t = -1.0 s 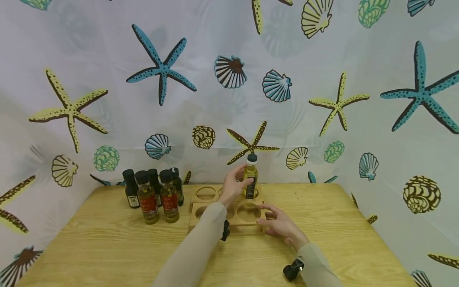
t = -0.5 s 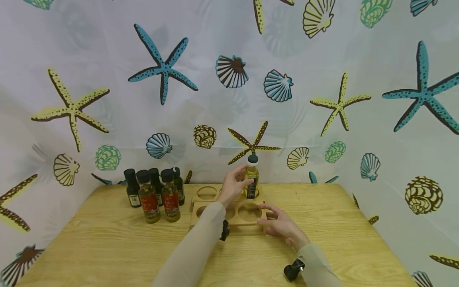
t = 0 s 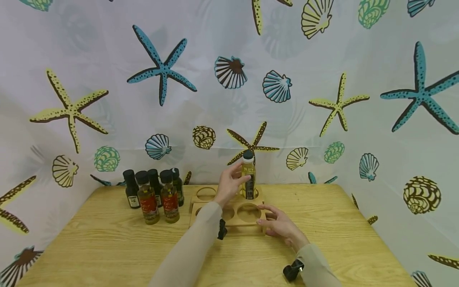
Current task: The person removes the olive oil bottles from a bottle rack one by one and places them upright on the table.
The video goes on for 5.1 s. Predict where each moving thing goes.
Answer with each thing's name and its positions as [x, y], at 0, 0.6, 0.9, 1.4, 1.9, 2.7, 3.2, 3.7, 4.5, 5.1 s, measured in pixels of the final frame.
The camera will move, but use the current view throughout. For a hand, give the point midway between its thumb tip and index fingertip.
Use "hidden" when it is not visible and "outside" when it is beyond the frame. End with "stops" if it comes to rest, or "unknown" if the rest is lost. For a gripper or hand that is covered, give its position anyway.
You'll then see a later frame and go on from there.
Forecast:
yellow olive oil bottle with black label: [249, 175] [241, 171] [233, 171] [226, 171] [223, 172] [215, 178] [211, 181] [204, 186] [190, 191] [176, 195]
left hand: [234, 165] [225, 160] [217, 159] [211, 159] [208, 160] [201, 164] [198, 166] [194, 171] [179, 176] [167, 180]

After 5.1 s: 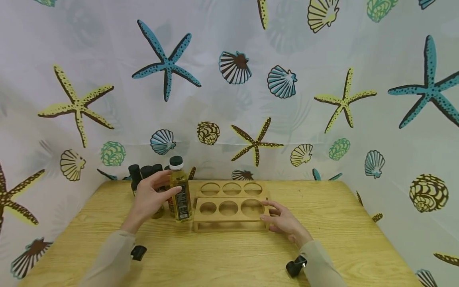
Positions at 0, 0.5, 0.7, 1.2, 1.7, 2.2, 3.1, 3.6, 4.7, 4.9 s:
yellow olive oil bottle with black label: [180, 191] [171, 196] [168, 201] [160, 202] [150, 206] [138, 205] [128, 197] [125, 193] stops
left hand: [171, 175] [163, 180] [160, 183] [151, 185] [141, 188] [131, 189] [121, 181] [116, 178] stops

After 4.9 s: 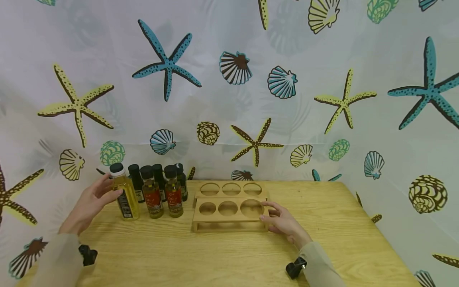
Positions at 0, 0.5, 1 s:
left hand: [115, 176] [113, 178] [130, 182]

